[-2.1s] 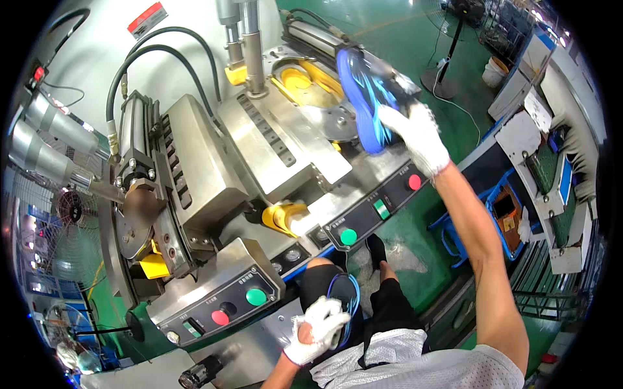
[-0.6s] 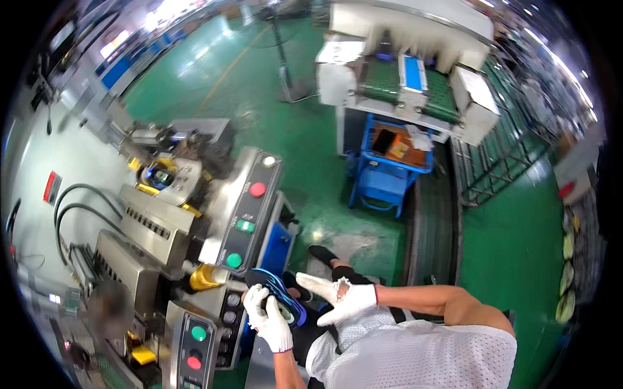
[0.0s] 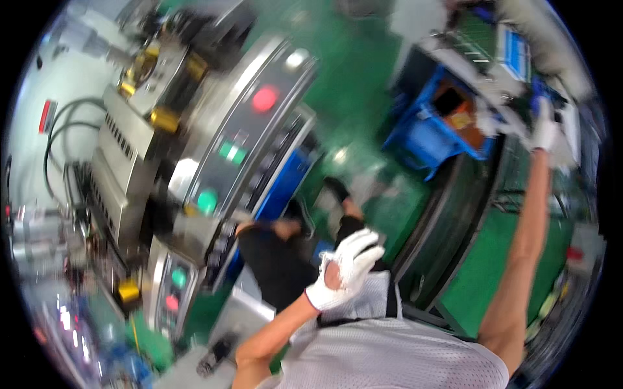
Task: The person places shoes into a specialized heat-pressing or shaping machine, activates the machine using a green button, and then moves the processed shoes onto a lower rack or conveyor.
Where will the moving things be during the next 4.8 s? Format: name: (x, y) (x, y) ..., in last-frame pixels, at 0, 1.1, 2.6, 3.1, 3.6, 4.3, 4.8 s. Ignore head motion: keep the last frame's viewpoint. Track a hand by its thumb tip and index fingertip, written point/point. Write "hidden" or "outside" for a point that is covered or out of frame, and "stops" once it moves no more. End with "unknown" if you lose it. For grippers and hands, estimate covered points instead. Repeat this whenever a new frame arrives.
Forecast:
black and blue sneaker: (540, 100) hidden (544, 58) stops
black and blue sneaker: hidden (316, 366) (258, 270) (234, 258) (112, 240) (123, 213) (123, 213)
black and blue sneaker: hidden hidden hidden (174, 316) (248, 325) (247, 326) (246, 319)
left hand: (368, 263)/(380, 251) (313, 370)/(311, 374) (121, 226)/(114, 227) (183, 333)/(163, 331) (262, 329)/(245, 330) (260, 327)/(247, 327) (247, 322)/(237, 319)
right hand: (521, 159)/(534, 154) (281, 224)/(278, 198) (272, 290)/(297, 289) (265, 293)/(252, 284) (114, 244)/(109, 234) (136, 278)/(122, 252) (234, 279)/(206, 255)

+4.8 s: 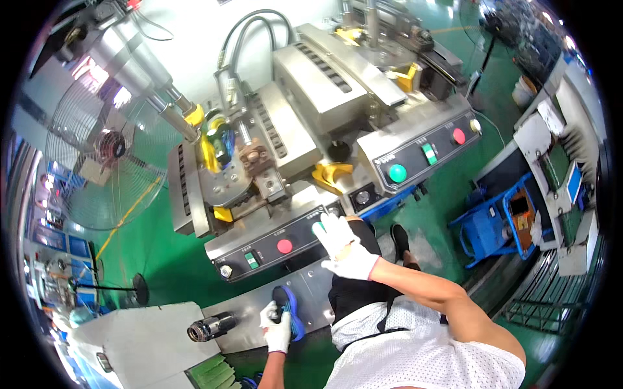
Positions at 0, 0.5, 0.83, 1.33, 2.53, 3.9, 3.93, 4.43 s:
black and blue sneaker: (286, 311) (510, 212) (555, 156) hidden hidden hidden hidden (568, 144)
black and blue sneaker: hidden hidden hidden hidden outside (305, 325) (311, 317) (440, 237)
left hand: (287, 315)/(275, 308) (490, 252)/(491, 216) (474, 262)/(483, 231) (353, 294)/(346, 286) outside (310, 331)/(305, 326) (317, 322)/(313, 317) (404, 135)/(403, 104)
right hand: (325, 263)/(317, 227) (467, 247)/(496, 219) (551, 157)/(561, 167) (542, 168)/(551, 167) (395, 242)/(385, 222) (338, 329)/(323, 304) (336, 320)/(326, 300) (431, 258)/(424, 253)

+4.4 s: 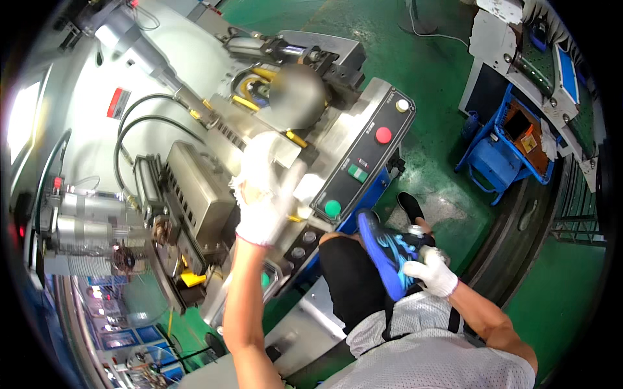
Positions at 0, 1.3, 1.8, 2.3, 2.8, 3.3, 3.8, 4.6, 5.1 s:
black and blue sneaker: (259, 92) (350, 284) (343, 291) (346, 292) (408, 254) (584, 109) hidden hidden hidden
black and blue sneaker: (389, 255) (288, 79) (257, 84) (251, 96) (251, 96) hidden hidden hidden hidden
black and blue sneaker: hidden hidden hidden hidden hidden hidden hidden (334, 376) (299, 328)
left hand: (296, 167)/(276, 137) (350, 301)/(348, 293) (342, 307)/(342, 298) (339, 297)/(338, 290) (405, 259)/(410, 248) (458, 289)/(469, 267) (347, 319)/(338, 310) (338, 379)/(332, 382) (245, 321)/(217, 299)
right hand: (400, 268)/(401, 255) (277, 89)/(298, 69) (264, 97)/(271, 85) (315, 231)/(295, 196) (405, 299)/(430, 245) (572, 155)/(580, 155) (574, 121)/(583, 124) (353, 283)/(349, 264) (299, 313)/(289, 310)

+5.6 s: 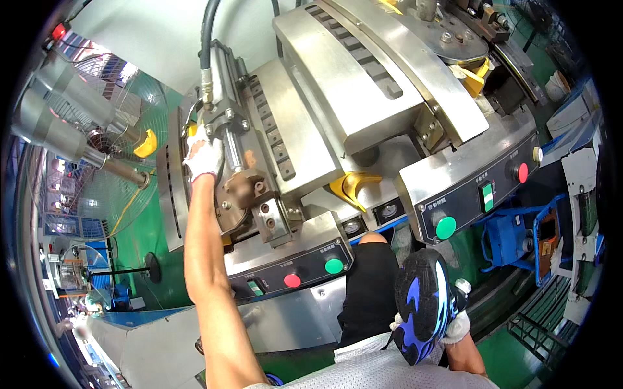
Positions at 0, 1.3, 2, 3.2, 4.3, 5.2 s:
black and blue sneaker: (202, 131) (278, 325) (280, 323) (594, 197) hidden hidden
black and blue sneaker: (426, 303) (239, 109) (205, 155) hidden hidden hidden
black and blue sneaker: outside outside outside outside outside (295, 373)
left hand: (222, 135)/(207, 122) (295, 335)/(280, 332) (283, 329)/(271, 325) (452, 312)/(458, 294) outside (312, 357)/(304, 356)
right hand: (443, 321)/(427, 277) (225, 123)/(233, 105) (332, 276)/(318, 255) (585, 194)/(590, 196) (472, 236)/(478, 218) (343, 357)/(328, 338)

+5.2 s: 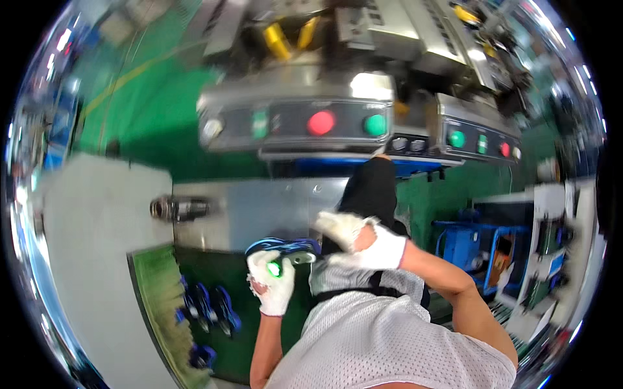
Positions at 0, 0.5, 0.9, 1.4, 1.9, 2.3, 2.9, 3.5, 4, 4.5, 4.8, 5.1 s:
black and blue sneaker: hidden (463, 48) (463, 48) (473, 41) (401, 193) (365, 205) (369, 204) (469, 222) (539, 291) hidden hidden hidden
black and blue sneaker: (284, 252) (428, 214) (440, 219) (428, 222) (487, 87) (446, 40) (452, 41) (452, 41) hidden hidden hidden hidden
black and blue sneaker: (225, 310) (225, 310) (225, 310) (225, 310) (225, 310) (225, 310) (225, 310) (225, 310) (225, 310) (225, 310) (225, 310) (237, 317)
left hand: (283, 260)/(276, 255) (463, 135)/(479, 105) (451, 44)/(445, 26) (464, 20)/(460, 10) (386, 206)/(404, 199) (354, 215)/(363, 214) (356, 214)/(367, 211) (466, 227)/(479, 226) (445, 267)/(459, 260) (371, 219)/(373, 214) (204, 251)/(200, 253) (246, 316)/(227, 317)
right hand: (333, 253)/(325, 223) (443, 229)/(440, 211) (448, 231)/(445, 222) (414, 252)/(430, 243) (493, 96)/(493, 103) (437, 42)/(447, 45) (414, 138)/(441, 108) (424, 260)/(463, 238) (544, 286)/(541, 299) (538, 281)/(533, 286) (454, 234)/(458, 231) (438, 202)/(442, 195)

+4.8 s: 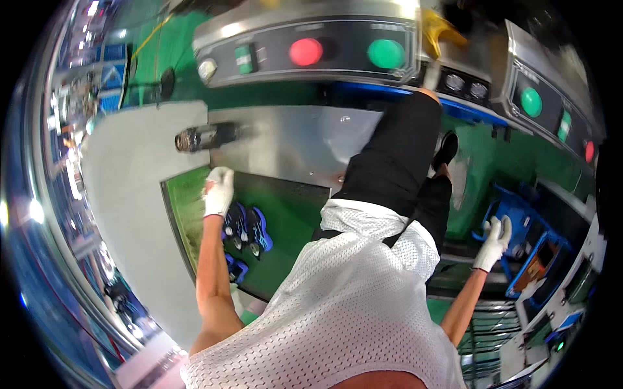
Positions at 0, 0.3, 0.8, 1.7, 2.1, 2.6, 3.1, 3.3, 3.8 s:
black and blue sneaker: hidden hidden outside outside outside (258, 151) (266, 146) (272, 139) (270, 149)
black and blue sneaker: (257, 231) (253, 233) (277, 182) (481, 185) (470, 132) outside outside outside outside
left hand: (229, 172)/(227, 173) (269, 235)/(253, 233) (281, 200)/(276, 169) outside outside (271, 164)/(256, 152) (289, 170)/(279, 159) (294, 164)/(282, 151) (274, 160)/(265, 147)
right hand: (499, 220)/(506, 217) (493, 176)/(501, 167) (329, 160)/(318, 159) (495, 197)/(457, 167) (475, 186)/(462, 134) (341, 14)/outside outside outside (380, 101)/(374, 62)

